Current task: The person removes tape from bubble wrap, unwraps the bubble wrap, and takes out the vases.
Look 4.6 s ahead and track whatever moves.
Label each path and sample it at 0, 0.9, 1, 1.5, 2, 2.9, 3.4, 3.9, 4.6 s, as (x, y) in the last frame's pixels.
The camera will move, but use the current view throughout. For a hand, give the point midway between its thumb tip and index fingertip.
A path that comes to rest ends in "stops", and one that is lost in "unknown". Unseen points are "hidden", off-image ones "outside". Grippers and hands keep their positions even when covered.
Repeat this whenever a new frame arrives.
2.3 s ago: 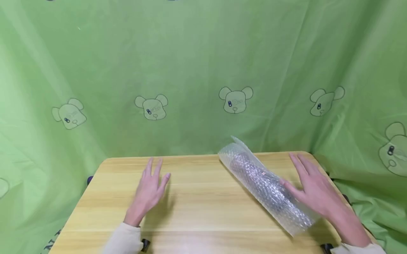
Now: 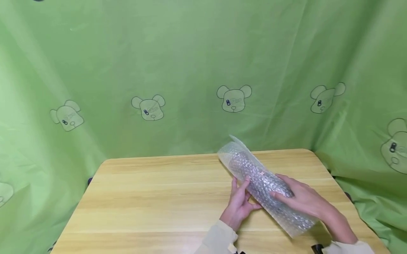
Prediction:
clear bubble wrap sheet: (265, 186) (242, 192) (238, 193) (219, 193) (211, 190) stops
ribbed tinted glass vase: (262, 183) (239, 187) (235, 188) (217, 188) (210, 186) stops
left hand: (251, 174) (235, 174) (231, 175) (216, 172) (208, 169) (208, 171) (209, 176) stops
right hand: (282, 182) (257, 189) (253, 190) (234, 190) (226, 188) (230, 172) (220, 175) (220, 178) (222, 178)

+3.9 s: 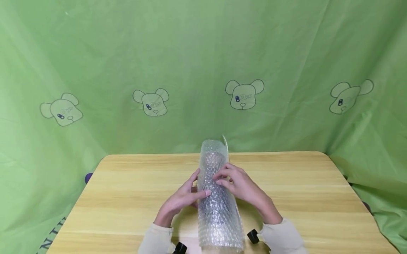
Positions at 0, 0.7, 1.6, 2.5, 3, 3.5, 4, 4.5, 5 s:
small piece of clear tape: (218, 179) (220, 179) (228, 179) (253, 183) (262, 188) hidden hidden hidden hidden
right hand: (225, 180) (227, 181) (237, 180) (264, 182) (274, 187) (257, 175) (249, 191) (246, 199) (247, 201)

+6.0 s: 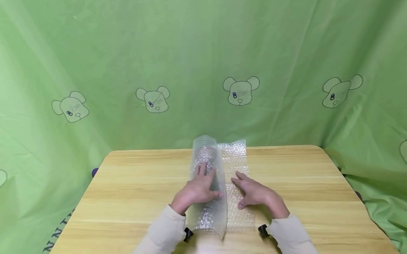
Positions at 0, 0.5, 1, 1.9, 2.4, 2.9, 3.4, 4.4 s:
clear bubble wrap sheet: (218, 186) (213, 187) (209, 187) (208, 187) (204, 187) (197, 187) (194, 187) (192, 187)
ribbed tinted glass vase: (205, 181) (199, 182) (192, 181) (191, 181) stops
left hand: (228, 179) (211, 177) (196, 177) (201, 181) (185, 173) (156, 175) (146, 195) (169, 191)

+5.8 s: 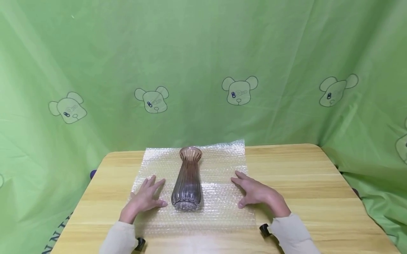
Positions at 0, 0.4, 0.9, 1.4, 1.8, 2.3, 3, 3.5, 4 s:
clear bubble wrap sheet: (193, 188) (193, 188) (193, 188) (193, 188) (193, 188) (196, 188) (209, 198) (214, 203) (216, 204)
ribbed tinted glass vase: (188, 181) (188, 181) (188, 181) (188, 181) (188, 181) (194, 178) (219, 151) (222, 135) (217, 134)

